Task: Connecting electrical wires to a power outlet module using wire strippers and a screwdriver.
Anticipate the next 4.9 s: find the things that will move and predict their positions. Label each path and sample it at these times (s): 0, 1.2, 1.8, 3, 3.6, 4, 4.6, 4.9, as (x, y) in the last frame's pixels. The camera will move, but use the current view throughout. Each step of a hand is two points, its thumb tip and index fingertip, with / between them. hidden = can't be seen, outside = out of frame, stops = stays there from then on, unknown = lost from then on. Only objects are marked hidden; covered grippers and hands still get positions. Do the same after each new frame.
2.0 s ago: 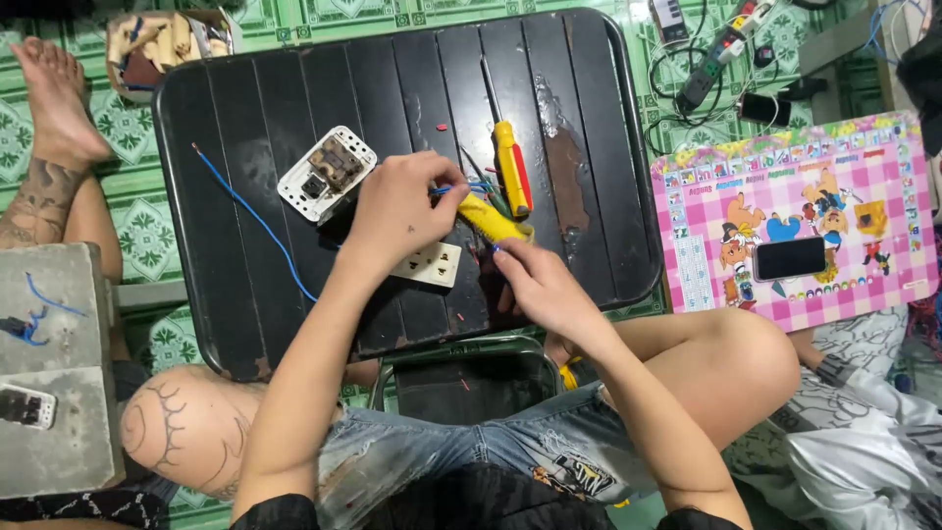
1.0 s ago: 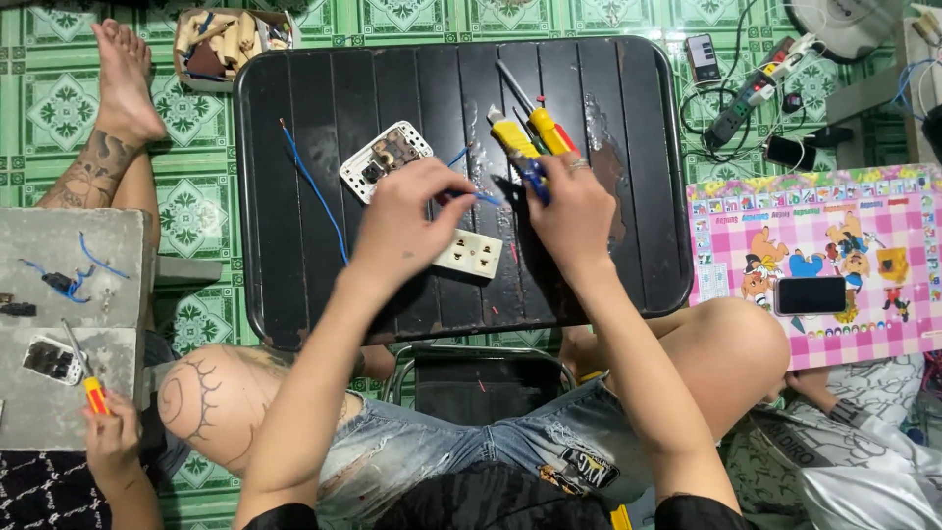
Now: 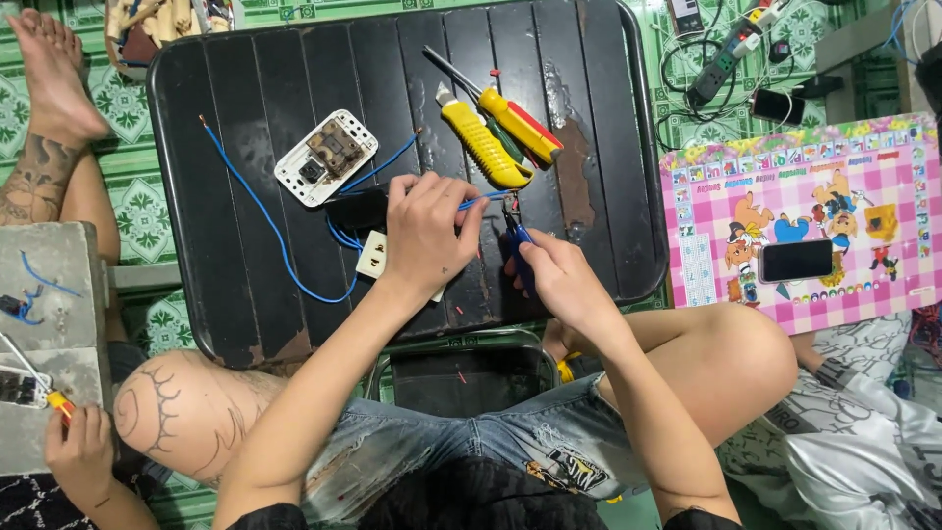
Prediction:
blue-handled wire cutters: (520, 238) (517, 237) (507, 228) (509, 205) (519, 216) (515, 209) stops
blue wire leads on a black block: (477, 200) (476, 204) (474, 208) (471, 196) (454, 199) stops
left hand: (487, 199)/(477, 202) (486, 201)/(480, 204) (484, 204)/(475, 209) (469, 198)/(465, 202) stops
right hand: (525, 244)/(505, 260) (525, 241)/(505, 254) (517, 223)/(517, 263) (495, 218)/(521, 232) (508, 228)/(515, 259) (507, 221)/(518, 225) (501, 219)/(514, 213) (503, 220)/(517, 211)

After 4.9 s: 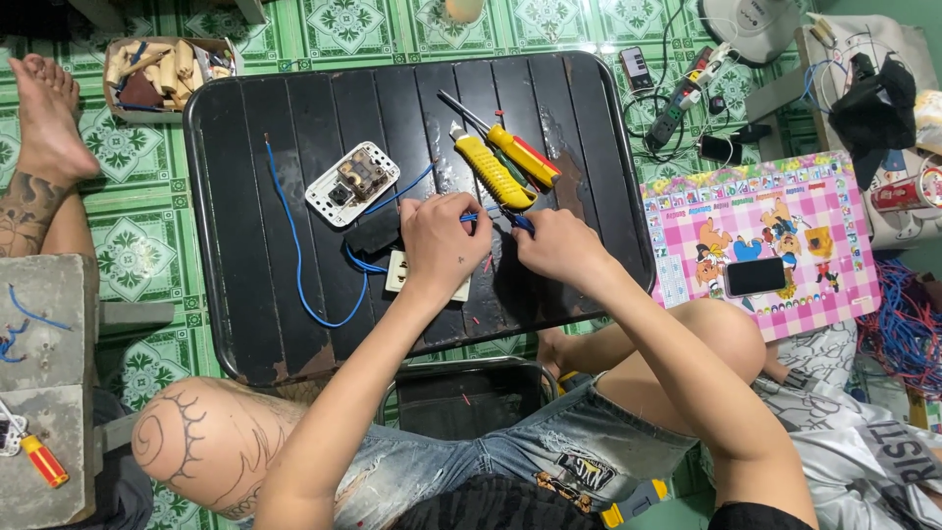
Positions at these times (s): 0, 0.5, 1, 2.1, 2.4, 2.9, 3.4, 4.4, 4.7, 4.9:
blue-handled wire cutters: (523, 222) (521, 222) (516, 224) (579, 186) (573, 181) (508, 222) stops
blue wire leads on a black block: (471, 216) (471, 217) (474, 220) (465, 204) (459, 179) (450, 174) (459, 184) (459, 189) stops
left hand: (484, 216)/(480, 222) (484, 215)/(481, 222) (479, 218)/(476, 227) (477, 202)/(482, 200) (453, 181)/(465, 178) (454, 177)/(453, 176) (463, 184)/(461, 185) (461, 190)/(463, 190) stops
right hand: (517, 233)/(524, 227) (516, 230)/(524, 225) (511, 232)/(521, 243) (573, 197)/(574, 191) (569, 191)/(583, 176) (495, 225)/(486, 203) (485, 220)/(488, 194) (485, 218)/(490, 193) (485, 222)/(490, 201) (485, 223)/(489, 204)

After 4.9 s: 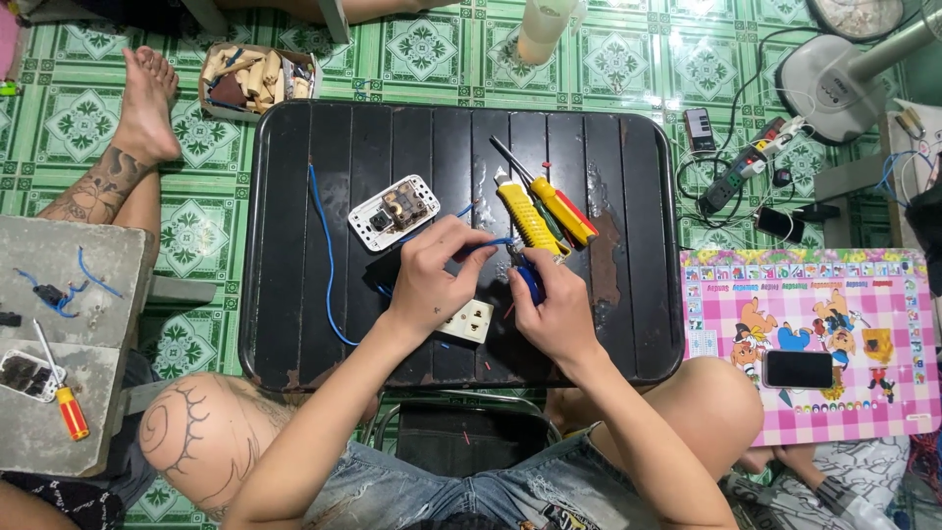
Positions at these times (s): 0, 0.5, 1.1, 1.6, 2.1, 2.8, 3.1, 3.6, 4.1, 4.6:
blue wire leads on a black block: (492, 243) (491, 248) (490, 251) (486, 254) (485, 258) (483, 253) (483, 257) (484, 264) (496, 257) (469, 263)
left hand: (495, 244)/(496, 241) (494, 244)/(494, 250) (492, 246)/(493, 251) (488, 245)/(488, 261) (492, 247)/(482, 269) (485, 248)/(482, 255) (486, 246)/(482, 256) (487, 247)/(489, 252) (498, 255)/(496, 255) (482, 265)/(483, 266)

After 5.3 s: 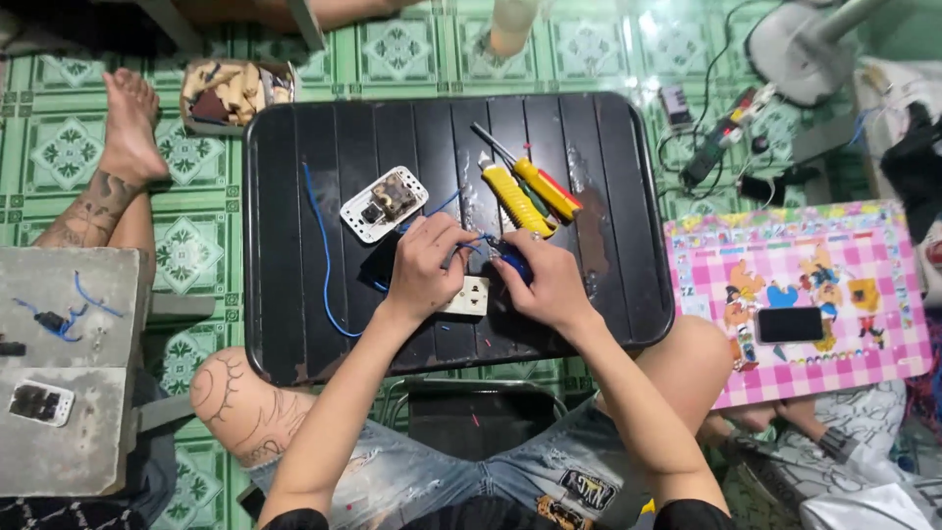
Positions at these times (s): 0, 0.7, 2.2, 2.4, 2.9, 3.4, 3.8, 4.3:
blue-handled wire cutters: (512, 261) (508, 272) (508, 273) (508, 274) (515, 274) (517, 282) (507, 274) (506, 274)
blue wire leads on a black block: (474, 241) (472, 251) (469, 258) (473, 259) (479, 261) (463, 259) (448, 256) (469, 252)
left hand: (474, 240)/(476, 241) (450, 243)/(478, 244) (444, 243)/(475, 245) (447, 243)/(476, 246) (467, 248)/(484, 252) (468, 261)/(456, 260) (464, 260)/(452, 255) (488, 250)/(460, 267)
right hand: (497, 266)/(500, 243) (490, 274)/(495, 260) (492, 275)/(498, 261) (490, 276)/(498, 254) (501, 276)/(504, 252) (506, 280)/(510, 255) (499, 283)/(493, 261) (491, 275)/(484, 262)

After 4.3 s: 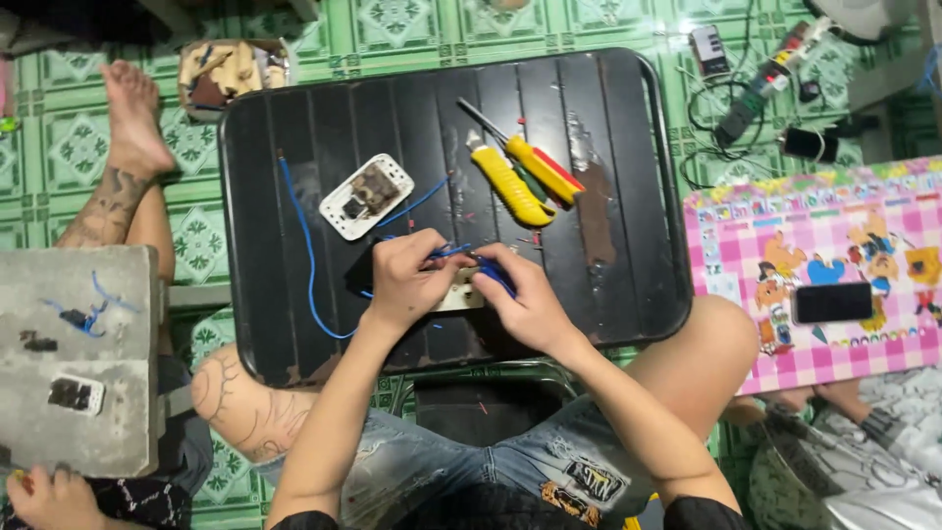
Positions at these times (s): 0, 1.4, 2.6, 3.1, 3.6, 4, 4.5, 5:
blue wire leads on a black block: (449, 252) (455, 236) (460, 237) (462, 237) (468, 240) (469, 241) (468, 246) (462, 247)
left hand: (469, 249)/(441, 268) (452, 232)/(458, 230) (458, 236)/(462, 235) (459, 232)/(455, 236) (466, 238)/(455, 240) (466, 241)/(459, 241) (466, 240)/(463, 243) (457, 240)/(460, 244)
right hand: (476, 275)/(469, 260) (478, 262)/(490, 230) (484, 266)/(499, 246) (488, 263)/(500, 237) (489, 267)/(507, 256) (489, 267)/(508, 251) (487, 270)/(504, 245) (481, 271)/(490, 248)

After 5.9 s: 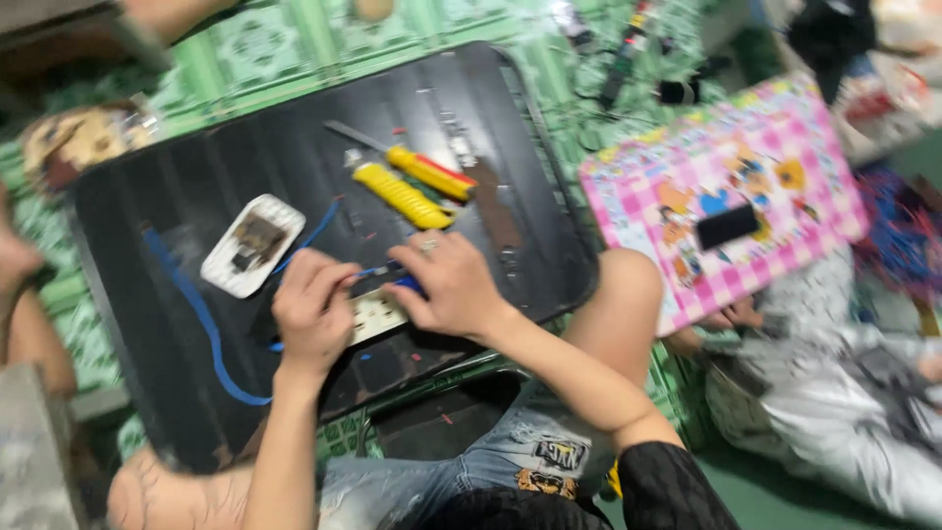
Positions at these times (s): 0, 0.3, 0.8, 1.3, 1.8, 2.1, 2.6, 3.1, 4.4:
blue wire leads on a black block: (362, 274) (361, 276) (357, 269) (354, 270) (347, 271) (340, 274) (330, 272) (335, 276) (333, 287)
left hand: (352, 265)/(361, 270) (349, 269)/(358, 277) (356, 266)/(355, 270) (349, 261)/(350, 272) (339, 262)/(344, 278) (332, 265)/(337, 282) (325, 279)/(337, 282) (354, 273)/(337, 271) (355, 269)/(316, 312)
right hand: (383, 287)/(390, 253) (389, 288)/(395, 260) (387, 284)/(392, 259) (382, 287)/(389, 256) (378, 286)/(388, 263) (378, 289)/(387, 268) (373, 294)/(377, 281) (381, 281)/(381, 290) (388, 284)/(386, 305)

